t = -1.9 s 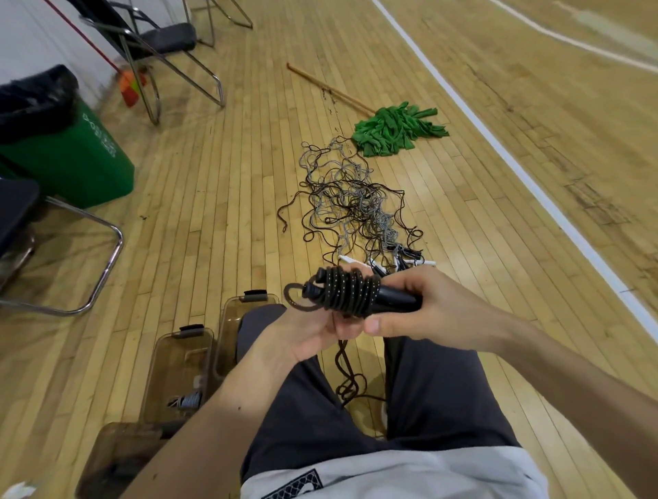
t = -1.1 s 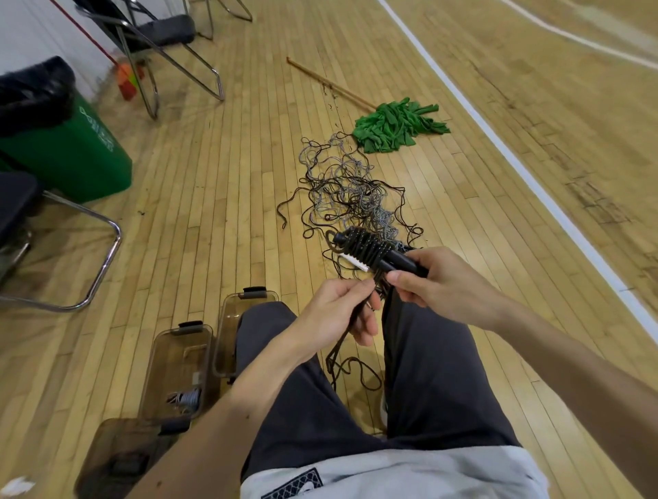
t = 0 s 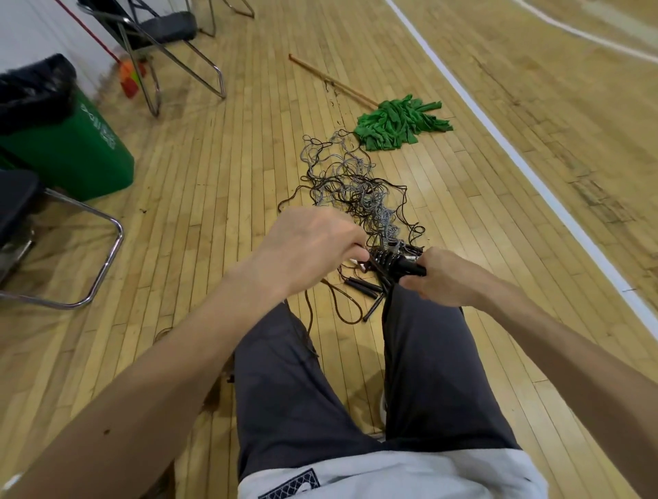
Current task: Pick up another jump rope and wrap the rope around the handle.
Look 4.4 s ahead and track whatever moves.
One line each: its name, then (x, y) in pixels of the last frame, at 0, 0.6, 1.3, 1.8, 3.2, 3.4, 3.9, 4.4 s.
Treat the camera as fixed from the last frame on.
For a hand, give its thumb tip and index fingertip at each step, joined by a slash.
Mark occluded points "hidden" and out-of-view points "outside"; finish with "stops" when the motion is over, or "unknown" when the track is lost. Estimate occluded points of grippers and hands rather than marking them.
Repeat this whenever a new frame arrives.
black jump rope with dark brown cord: (391, 264) (351, 350) (345, 301) (375, 240) (361, 333) (351, 359) (339, 325) (352, 272)
left hand: (381, 249)/(369, 240) (368, 263)/(361, 256) (341, 284)/(336, 287) (369, 263)/(366, 301) (377, 261)/(371, 260) (372, 269)/(371, 270) (360, 265)/(369, 276) (341, 279)/(345, 298)
right hand: (401, 278)/(420, 287) (373, 361)/(409, 366) (368, 330)/(406, 343) (385, 277)/(398, 287) (386, 350)/(414, 354) (381, 376)/(410, 375) (363, 353)/(388, 359) (366, 309)/(376, 315)

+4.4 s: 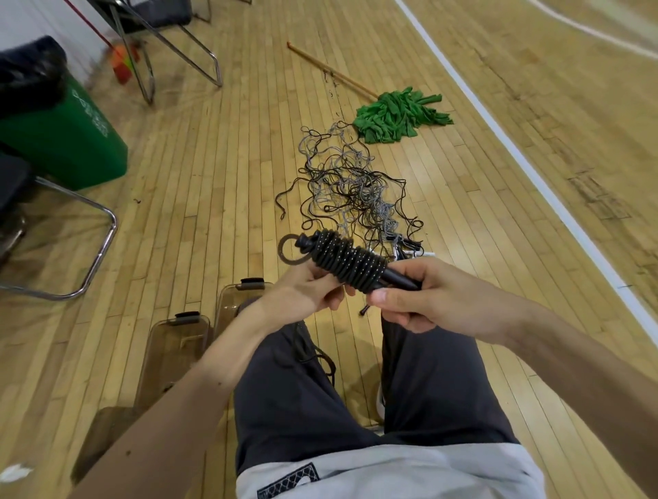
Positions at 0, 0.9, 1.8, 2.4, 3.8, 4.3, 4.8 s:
black jump rope with dark brown cord: (355, 265) (368, 261) (354, 370) (355, 273) (386, 287) (354, 358) (345, 369)
left hand: (343, 272)/(347, 292) (370, 311)/(362, 311) (396, 315)/(372, 299) (333, 301)/(328, 302) (371, 269)/(349, 269) (394, 291)/(364, 266) (392, 295)/(364, 293)
right hand: (370, 303)/(380, 310) (376, 290)/(389, 304) (386, 394)/(417, 395) (377, 333)/(381, 337) (395, 319)/(400, 320) (378, 384)/(401, 384) (380, 399)/(423, 399)

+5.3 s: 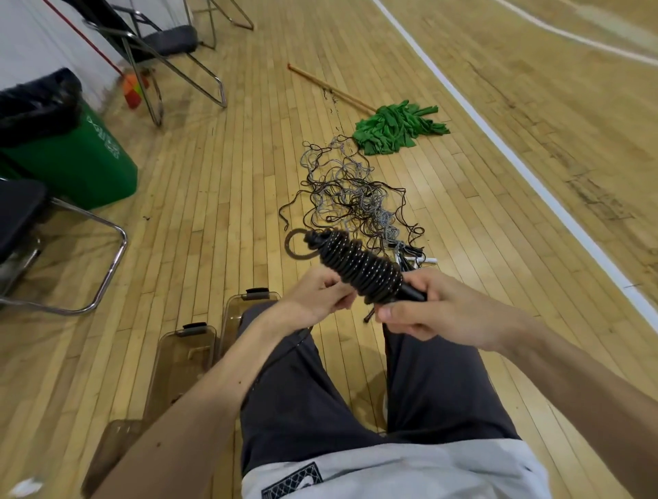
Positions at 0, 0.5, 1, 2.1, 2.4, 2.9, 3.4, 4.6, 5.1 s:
black jump rope with dark brown cord: (363, 269) (397, 254) (389, 288) (354, 378) (363, 290) (386, 264) (404, 262) (365, 384) (374, 285)
left hand: (355, 288)/(345, 309) (368, 301)/(354, 322) (373, 306)/(358, 300) (409, 335)/(365, 329) (359, 303)/(358, 321) (381, 324)/(374, 334) (359, 319)/(362, 328) (377, 325)/(375, 316) (356, 282)/(358, 299)
right hand: (378, 317)/(398, 319) (406, 286)/(418, 293) (404, 319)/(409, 319) (390, 412)/(420, 411) (381, 349)/(400, 357) (392, 304)/(402, 308) (412, 296)/(423, 303) (407, 412)/(426, 408) (400, 336)/(401, 340)

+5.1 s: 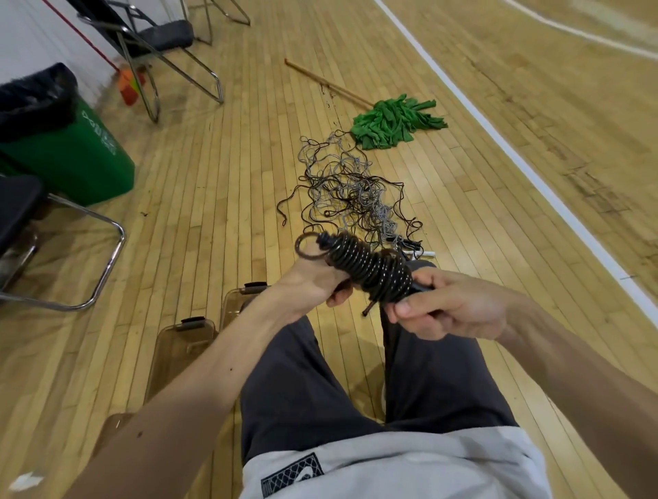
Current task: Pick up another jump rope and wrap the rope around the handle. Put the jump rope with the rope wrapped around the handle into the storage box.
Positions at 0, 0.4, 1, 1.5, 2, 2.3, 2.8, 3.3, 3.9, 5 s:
black jump rope with dark brown cord: (370, 270) (315, 266) (189, 307) (250, 323) (256, 355) (254, 354) hidden hidden hidden hidden
black jump rope with thick handles: (361, 282) (361, 282) (361, 282) (361, 282) (361, 282) (361, 282) (361, 282) (361, 282) (347, 283) (332, 98)
left hand: (352, 269)/(354, 284) (299, 273)/(315, 267) (184, 299)/(190, 309) (247, 316)/(246, 325) (247, 356)/(247, 358) (244, 349)/(241, 355) (277, 250)/(281, 252) (348, 276)/(346, 277) (336, 266)/(338, 270) outside
right hand: (396, 318)/(396, 321) (322, 299)/(330, 301) (188, 320)/(199, 315) (246, 321)/(253, 314) (254, 345)/(254, 346) (249, 342)/(249, 343) (296, 238)/(299, 243) (361, 277)/(361, 278) (346, 287)/(350, 281) (297, 117)/(309, 125)

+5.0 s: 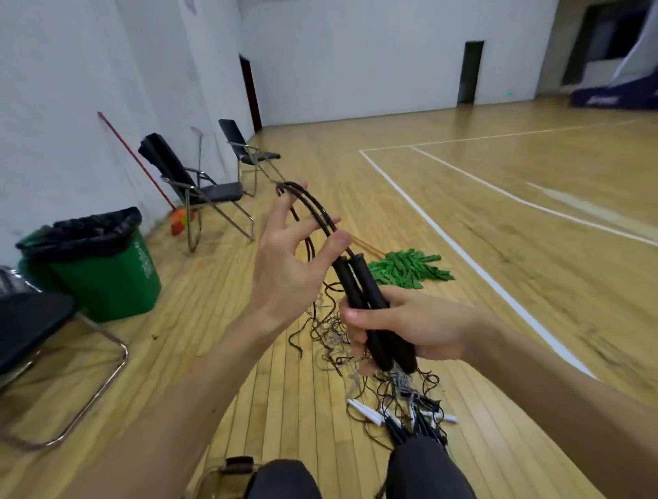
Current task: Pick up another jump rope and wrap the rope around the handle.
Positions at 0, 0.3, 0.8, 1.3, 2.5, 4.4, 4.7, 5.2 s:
black jump rope with thick handles: (372, 312) (381, 371) (411, 440) (415, 440) (376, 402) (393, 462) (401, 464) (443, 357)
left hand: (347, 227)/(341, 215) (324, 275)/(354, 311) (375, 362)/(378, 402) (404, 338)/(401, 347) (387, 353)/(362, 377) (403, 447)/(383, 439) (428, 440)/(421, 420) (433, 356)/(440, 364)
right hand: (339, 319)/(350, 327) (332, 365)/(349, 381) (364, 408)/(378, 421) (365, 429)/(384, 440) (342, 428)/(366, 440) (407, 473)/(425, 479) (400, 478)/(414, 482) (419, 387)/(434, 406)

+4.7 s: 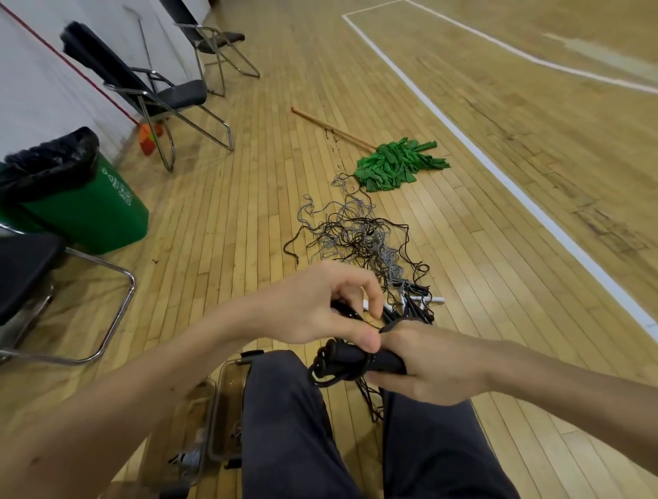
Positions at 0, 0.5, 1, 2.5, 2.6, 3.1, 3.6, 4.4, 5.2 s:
black jump rope with thick handles: (360, 360) (401, 259) (443, 244) (332, 406) (330, 396) (361, 314) (399, 303) (408, 300) (339, 386)
left hand: (382, 340)/(377, 322) (387, 260)/(397, 267) (363, 286)/(358, 292) (359, 295)/(356, 302) (359, 296)/(357, 302) (354, 311)/(351, 315) (354, 296)/(344, 330) (372, 321)/(345, 326) (363, 327)/(344, 306)
right hand: (361, 371)/(373, 373) (372, 293)/(391, 308) (422, 263)/(432, 273) (345, 435)/(370, 436) (337, 432)/(370, 432) (351, 357)/(372, 362) (372, 338)/(381, 334) (396, 322)/(400, 328) (349, 423)/(360, 424)

